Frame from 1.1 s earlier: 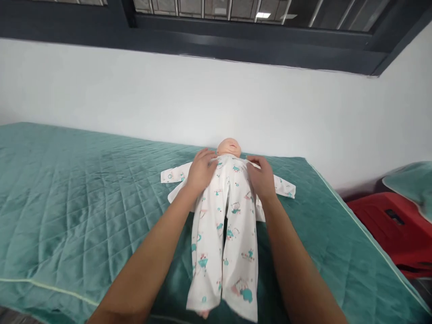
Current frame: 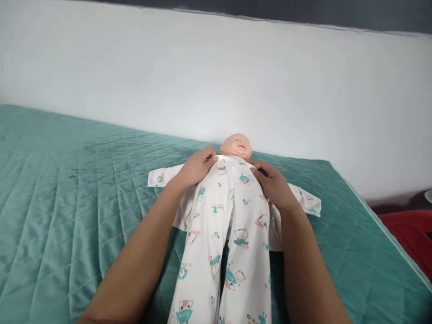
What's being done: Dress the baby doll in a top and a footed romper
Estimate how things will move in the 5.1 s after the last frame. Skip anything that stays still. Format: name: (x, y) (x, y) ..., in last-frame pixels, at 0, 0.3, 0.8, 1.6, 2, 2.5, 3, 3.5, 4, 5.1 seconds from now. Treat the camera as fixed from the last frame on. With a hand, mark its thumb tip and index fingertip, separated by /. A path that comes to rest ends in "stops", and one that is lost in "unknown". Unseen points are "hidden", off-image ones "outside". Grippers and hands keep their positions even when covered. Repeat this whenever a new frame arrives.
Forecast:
white printed romper pants: (228, 229) (228, 228) (228, 227) (225, 242) (230, 239) (231, 237) (228, 247) stops
white printed long-sleeved baby top: (233, 192) (233, 192) (233, 192) (233, 192) (233, 192) (233, 192) (233, 192) (231, 195) (241, 211) (232, 207)
left hand: (216, 157)/(213, 162) (218, 157)/(215, 162) (220, 161)/(232, 158) (202, 212)/(208, 190) (212, 243)/(221, 221) (212, 235)/(217, 225) (181, 246)/(195, 239) (167, 209)/(164, 207) (210, 238)/(201, 244) (214, 244)/(222, 235)
right hand: (252, 168)/(250, 173) (253, 165)/(254, 169) (253, 166)/(244, 162) (257, 249)/(249, 229) (246, 247)/(239, 229) (245, 258)/(238, 245) (268, 277)/(256, 269) (280, 234)/(287, 225) (317, 255)/(303, 243) (278, 228)/(269, 209)

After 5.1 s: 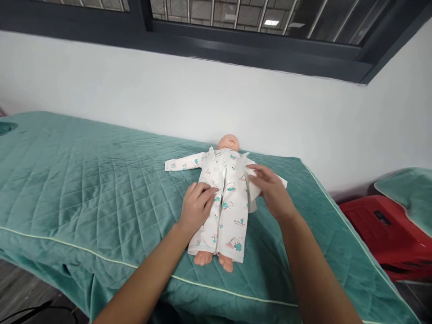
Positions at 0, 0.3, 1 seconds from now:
left hand: (213, 194)/(218, 190) (206, 178)/(210, 179) (220, 150)/(219, 155)
right hand: (248, 179)/(245, 172) (240, 180)/(236, 177) (235, 154)/(238, 158)

